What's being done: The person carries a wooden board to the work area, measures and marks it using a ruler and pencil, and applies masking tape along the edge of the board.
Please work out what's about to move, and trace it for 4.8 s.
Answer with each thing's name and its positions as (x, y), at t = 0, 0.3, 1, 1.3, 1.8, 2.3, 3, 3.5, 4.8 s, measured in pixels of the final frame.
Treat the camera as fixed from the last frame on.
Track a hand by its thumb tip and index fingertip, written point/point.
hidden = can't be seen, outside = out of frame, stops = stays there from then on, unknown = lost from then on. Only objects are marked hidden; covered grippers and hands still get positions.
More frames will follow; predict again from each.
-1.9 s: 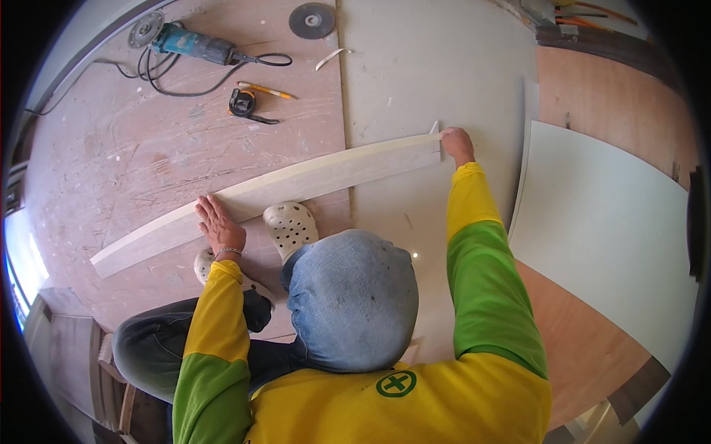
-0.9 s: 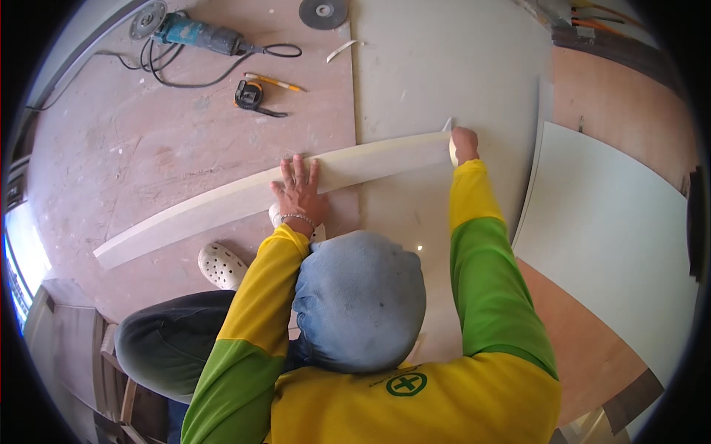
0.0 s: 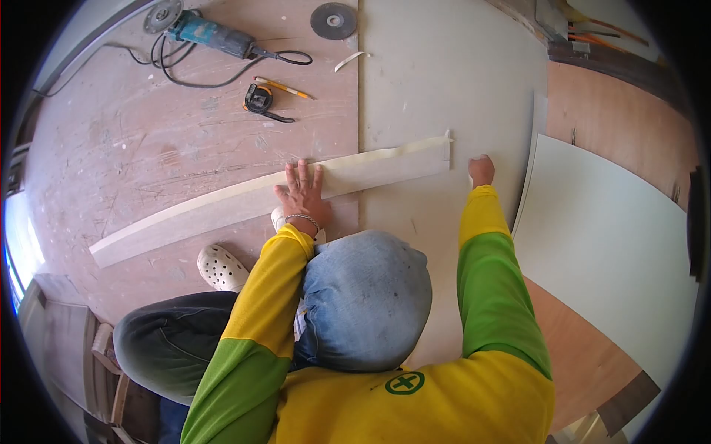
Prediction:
right hand: (472, 158)/(482, 155) (450, 135)/(450, 140) (450, 143)/(451, 147) (451, 142)/(451, 147) (450, 143)/(451, 147) (453, 146)/(467, 143) (433, 131)/(456, 137) (340, 163)/(361, 138) (415, 154)/(428, 139)

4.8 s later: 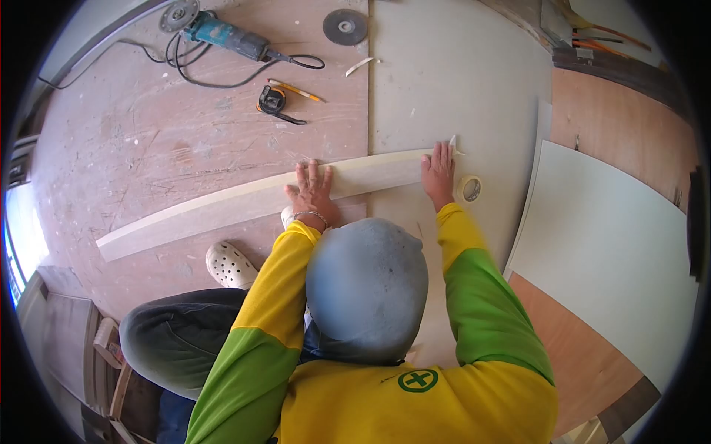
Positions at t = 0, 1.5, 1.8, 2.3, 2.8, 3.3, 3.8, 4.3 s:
right hand: (422, 158)/(435, 144) (331, 195)/(319, 170) (329, 196)/(316, 170) (328, 196)/(317, 171) (327, 195)/(320, 170) (329, 195)/(317, 174) (371, 187)/(380, 155) (409, 172)/(438, 147)

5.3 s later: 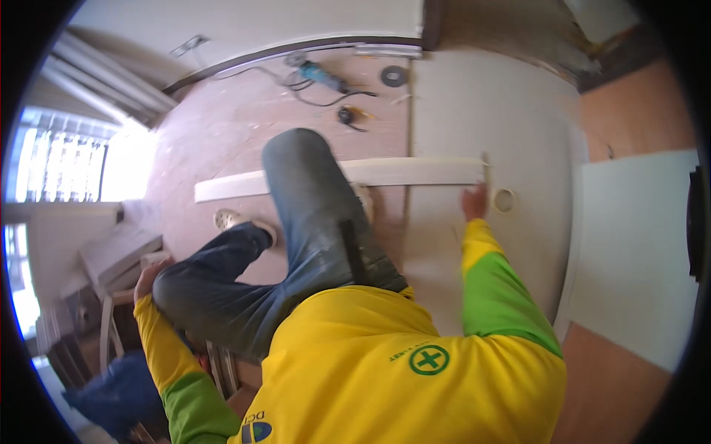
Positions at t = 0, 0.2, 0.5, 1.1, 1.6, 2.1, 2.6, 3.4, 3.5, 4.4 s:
roll of masking tape: (504, 200) (504, 200) (484, 221) (362, 85) (203, 145) (196, 160) (212, 138) (163, 145) (174, 150) (181, 150)
left hand: (168, 259)/(174, 264) (166, 265)/(168, 268) (168, 256)/(169, 262) (164, 260)/(170, 254) (162, 266)/(171, 264) (153, 263)/(166, 266) (172, 225)/(176, 235) (202, 245)/(208, 252) (206, 253)/(211, 260) (213, 249)/(216, 256)
right hand: (465, 188)/(478, 180) (483, 209)/(496, 199) (471, 224)/(476, 222) (353, 91)/(359, 97) (209, 157)/(215, 149) (202, 170)/(209, 164) (217, 160)/(220, 153) (174, 166)/(181, 158) (183, 167)/(190, 161) (190, 167)/(197, 160)

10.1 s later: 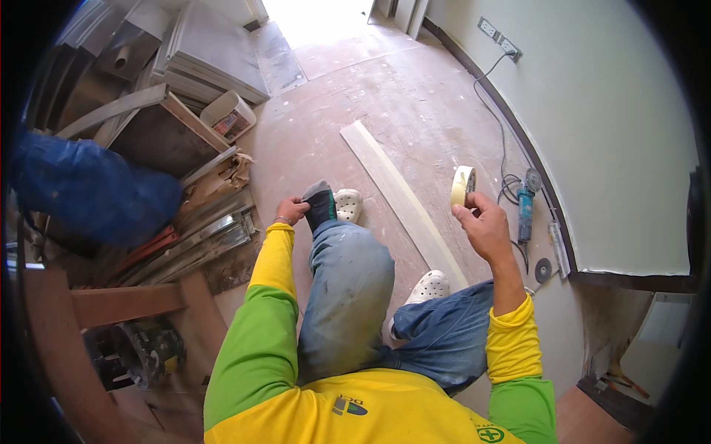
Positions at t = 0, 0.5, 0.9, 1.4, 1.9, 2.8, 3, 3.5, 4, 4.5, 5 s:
left hand: (309, 205)/(307, 205) (309, 204)/(304, 201) (309, 206)/(310, 205) (312, 207)/(304, 203) (308, 207)/(307, 204) (315, 204)/(305, 199) (309, 207)/(306, 198) (301, 206)/(301, 202) (309, 216)/(307, 213) (319, 204)/(316, 203) (327, 199)/(326, 200)

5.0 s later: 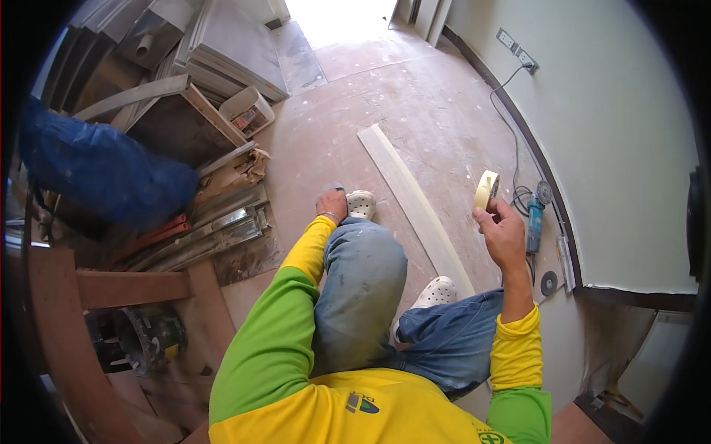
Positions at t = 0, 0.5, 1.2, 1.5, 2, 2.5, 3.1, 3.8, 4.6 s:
roll of masking tape: (487, 192) (487, 192) (478, 197) (480, 197) (483, 192) (561, 223) (523, 247) (521, 236) (507, 322)
left hand: (341, 199)/(340, 200) (346, 201)/(345, 199) (324, 224)/(323, 225) (324, 228)/(321, 226) (327, 204)/(328, 204) (330, 190)/(348, 184) (310, 267)/(338, 279) (329, 252)/(352, 262) (312, 233)/(342, 252)
right hand: (479, 212)/(483, 210) (478, 212)/(482, 210) (472, 214)/(474, 213) (473, 213)/(475, 213) (476, 212)/(478, 204) (550, 230)/(543, 228) (511, 263)/(513, 253) (508, 250)/(510, 241) (502, 326)/(504, 326)

